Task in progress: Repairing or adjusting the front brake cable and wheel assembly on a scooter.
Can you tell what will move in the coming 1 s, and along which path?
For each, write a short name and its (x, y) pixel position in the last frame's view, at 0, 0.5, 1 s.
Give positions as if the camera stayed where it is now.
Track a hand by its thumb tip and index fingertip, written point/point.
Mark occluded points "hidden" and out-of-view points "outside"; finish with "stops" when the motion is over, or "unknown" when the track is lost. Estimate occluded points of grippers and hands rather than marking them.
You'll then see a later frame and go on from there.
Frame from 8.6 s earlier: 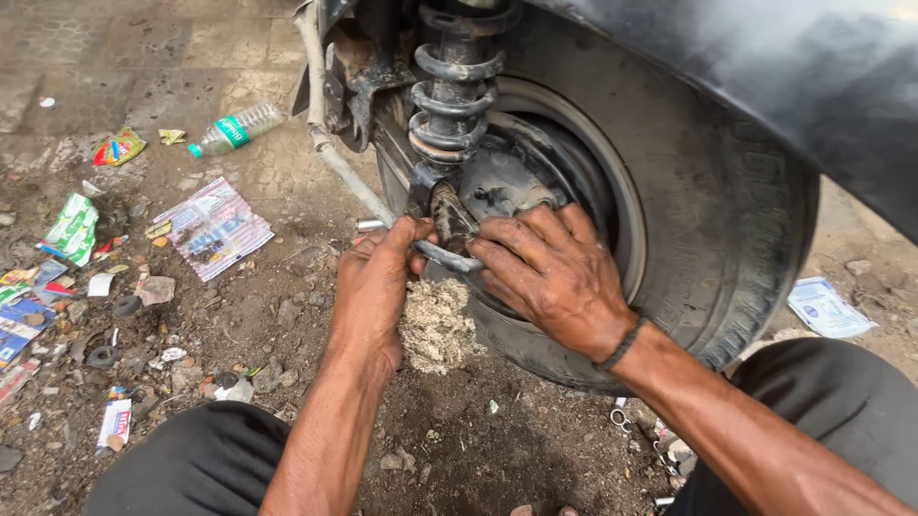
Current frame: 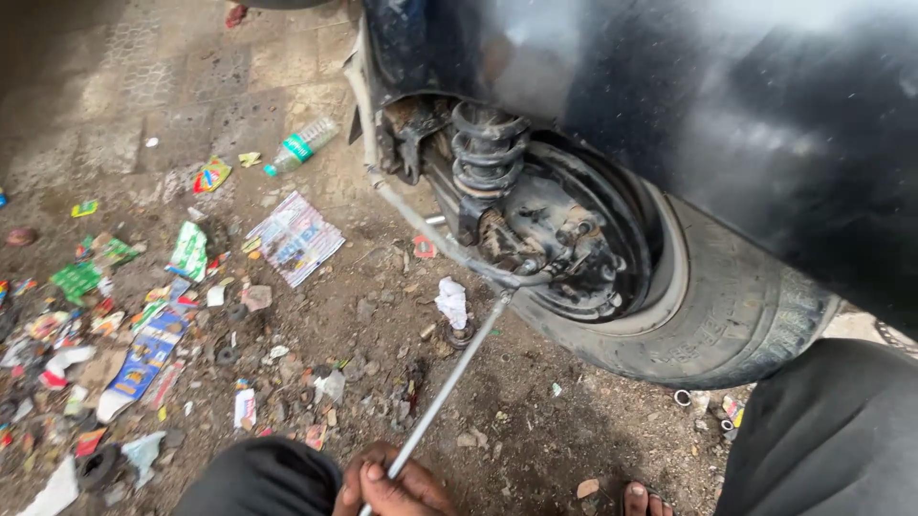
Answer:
metal T-handle socket wrench: (435, 406) (418, 438) (451, 432)
right hand: (368, 470)/(358, 487) (375, 469)/(355, 468) (420, 454)/(379, 451)

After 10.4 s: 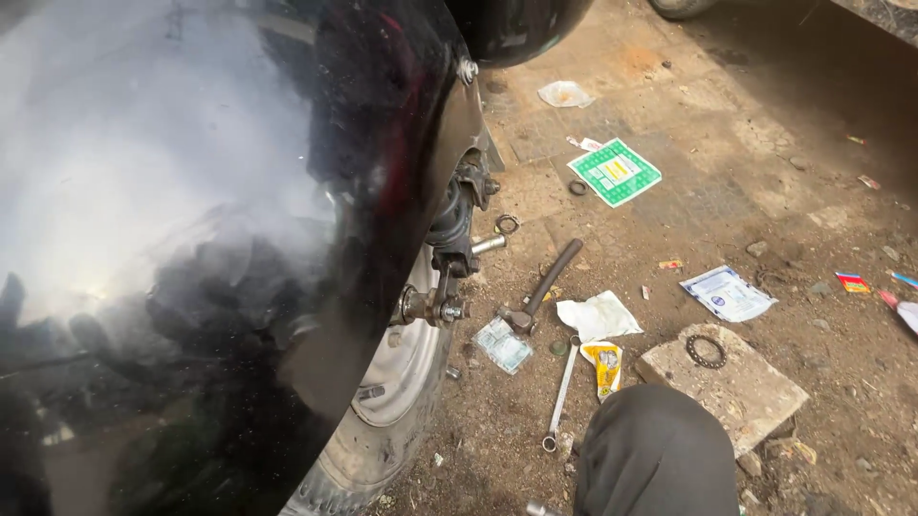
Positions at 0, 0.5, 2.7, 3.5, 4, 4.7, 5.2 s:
metal T-handle socket wrench: hidden (694, 335) (711, 363) (691, 355) (675, 340) (679, 335) (679, 349)

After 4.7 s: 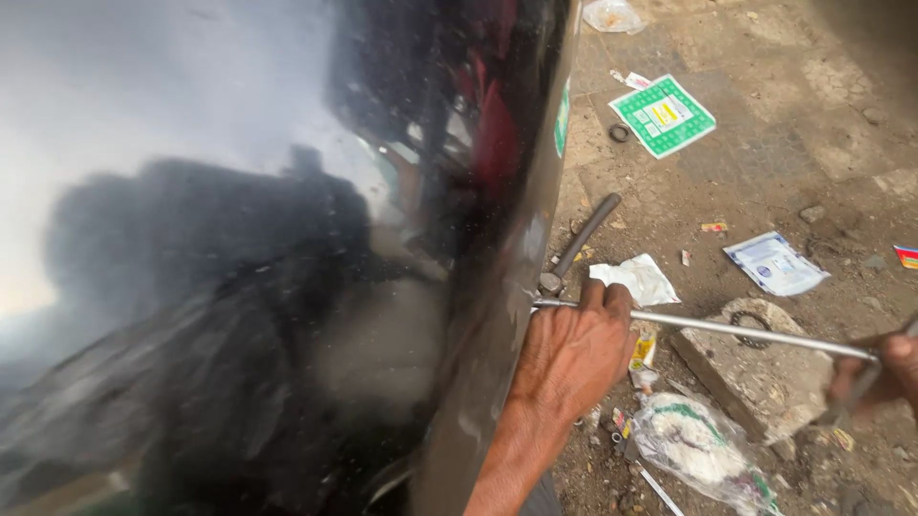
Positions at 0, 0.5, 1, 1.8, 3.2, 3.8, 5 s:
metal T-handle socket wrench: (706, 325) (705, 342) (713, 331) (724, 330) (711, 312) (701, 321) (688, 301)
beige cotton waste rag: hidden hidden hidden hidden (503, 349) (503, 349) (513, 376)
left hand: (624, 327)/(602, 311) (618, 332)/(592, 314) (607, 321)/(588, 310) (615, 324)/(600, 315) (618, 318)/(599, 302) (611, 318)/(595, 295) (465, 317)/(453, 297)
right hand: (855, 346)/(822, 356) (848, 378)/(831, 368) unknown

